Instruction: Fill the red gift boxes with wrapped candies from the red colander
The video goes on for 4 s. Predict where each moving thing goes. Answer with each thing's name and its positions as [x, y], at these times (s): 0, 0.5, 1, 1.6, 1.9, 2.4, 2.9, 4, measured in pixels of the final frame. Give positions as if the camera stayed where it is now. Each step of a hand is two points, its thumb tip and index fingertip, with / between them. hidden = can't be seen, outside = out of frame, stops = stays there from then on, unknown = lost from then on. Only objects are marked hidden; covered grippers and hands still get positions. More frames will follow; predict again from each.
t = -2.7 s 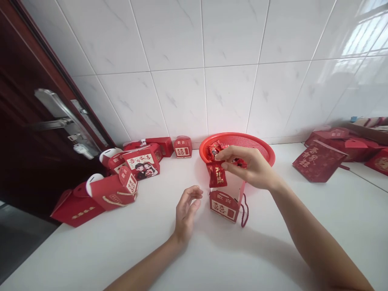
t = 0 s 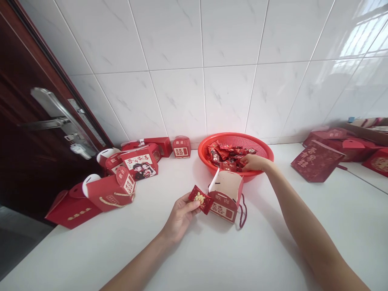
red candy packet with gold print: [201, 199] [201, 199] [200, 199] [200, 200] [200, 200] [192, 195] [191, 198] [196, 201]
red candy packet with gold print: hidden hidden hidden [244, 154] [242, 150] [204, 203] [200, 195] [205, 200]
right hand: [243, 172]/[246, 168] [237, 162]/[244, 158] [239, 163]/[235, 161] [239, 164]/[237, 160] [235, 157]/[233, 155] [212, 186]/[187, 185] [223, 169]/[196, 159] [241, 176]/[242, 177]

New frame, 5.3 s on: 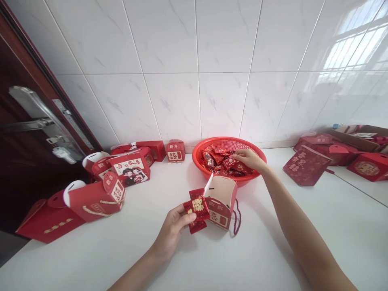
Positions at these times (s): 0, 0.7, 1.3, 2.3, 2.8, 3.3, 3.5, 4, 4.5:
red candy packet with gold print: [198, 208] [202, 161] hidden hidden hidden hidden hidden hidden hidden
red candy packet with white dots: hidden [232, 145] [210, 163] [213, 167] stops
left hand: [198, 212]/[203, 204] [209, 156]/[204, 160] [208, 159]/[205, 162] [211, 164]/[208, 162] stops
right hand: [229, 156]/[236, 162] [237, 139]/[237, 147] [218, 162]/[207, 156] unknown

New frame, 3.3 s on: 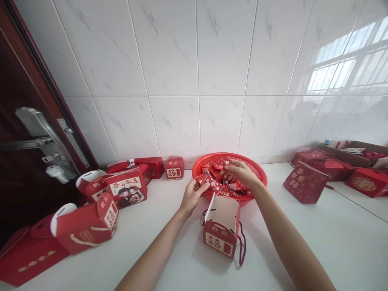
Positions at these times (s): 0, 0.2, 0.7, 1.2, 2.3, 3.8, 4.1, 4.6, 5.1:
red candy packet with white dots: [215, 186] [214, 184] [214, 185] [215, 185] [213, 184] [201, 183] [199, 187] [202, 191] [203, 188]
small dark wrapped candy: hidden hidden hidden hidden [228, 168] [219, 190] [232, 188] hidden hidden
small shiny wrapped candy: hidden hidden hidden hidden hidden [212, 183] [213, 183] [215, 188] [229, 189]
left hand: [211, 182]/[208, 180] [211, 182]/[208, 180] [211, 182]/[208, 179] [211, 182]/[208, 180] [211, 183]/[208, 179] [217, 185]/[216, 178] [212, 182]/[208, 193] [214, 183]/[211, 195] [216, 184]/[212, 190]
right hand: [223, 166]/[227, 168] [228, 163]/[231, 166] [223, 175]/[225, 177] [223, 183]/[225, 178] [225, 158]/[229, 169] [216, 184]/[216, 180] [225, 180]/[231, 181] [219, 193]/[218, 190] [223, 199]/[220, 196]

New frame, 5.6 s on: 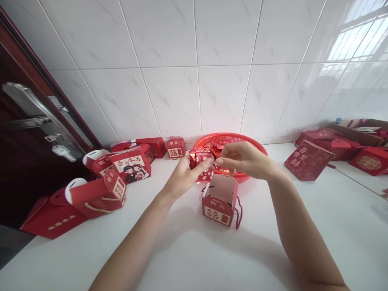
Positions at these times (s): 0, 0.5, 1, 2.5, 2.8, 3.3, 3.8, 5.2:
red candy packet with gold print: hidden hidden [200, 162] [219, 183] [226, 188] hidden hidden hidden
red candy packet with white dots: [204, 165] [209, 157] [217, 155] [220, 192] [220, 193] [219, 193] [219, 193] hidden
left hand: [215, 158]/[212, 166] [208, 150]/[214, 155] [200, 147]/[208, 148] [209, 155]/[209, 153] [214, 163]/[213, 159] [215, 169]/[217, 165] [216, 177]/[219, 172] [225, 185]/[216, 197]
right hand: [214, 164]/[223, 168] [209, 167]/[215, 167] [221, 161]/[227, 160] [223, 177]/[214, 179] [228, 178]/[218, 187] [232, 184]/[228, 194] [232, 179]/[227, 183] [235, 187]/[219, 189]

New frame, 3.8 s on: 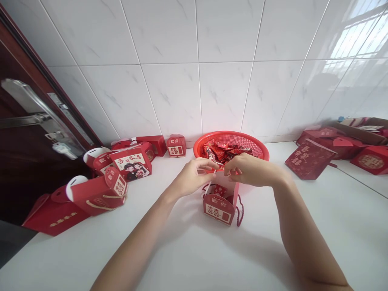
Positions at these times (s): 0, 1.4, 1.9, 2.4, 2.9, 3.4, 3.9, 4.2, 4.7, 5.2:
left hand: [217, 175]/[220, 171] [226, 183]/[217, 196] [222, 197]/[223, 193] [220, 196]/[220, 188] [220, 197]/[214, 188] [221, 198]/[222, 187] [224, 203]/[218, 192] [224, 200]/[223, 188] stops
right hand: [233, 177]/[228, 182] [236, 185]/[220, 187] [229, 185]/[219, 185] [241, 174]/[234, 179] [234, 185]/[223, 189] [236, 187]/[228, 194] [232, 188]/[228, 187] [233, 189]/[227, 189] [235, 193]/[228, 197] [232, 195]/[229, 195]

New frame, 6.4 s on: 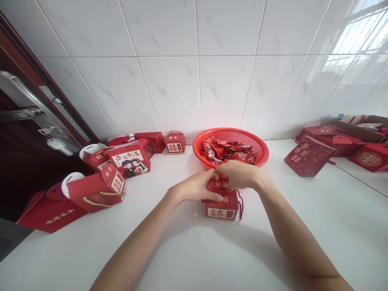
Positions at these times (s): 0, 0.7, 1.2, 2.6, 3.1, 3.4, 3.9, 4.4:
right hand: [231, 189]/[222, 182] [230, 189]/[222, 182] [231, 189]/[224, 182] [229, 185]/[234, 184] [228, 188]/[229, 183] [230, 190]/[229, 183] [231, 189]/[238, 182] [228, 192]/[237, 185]

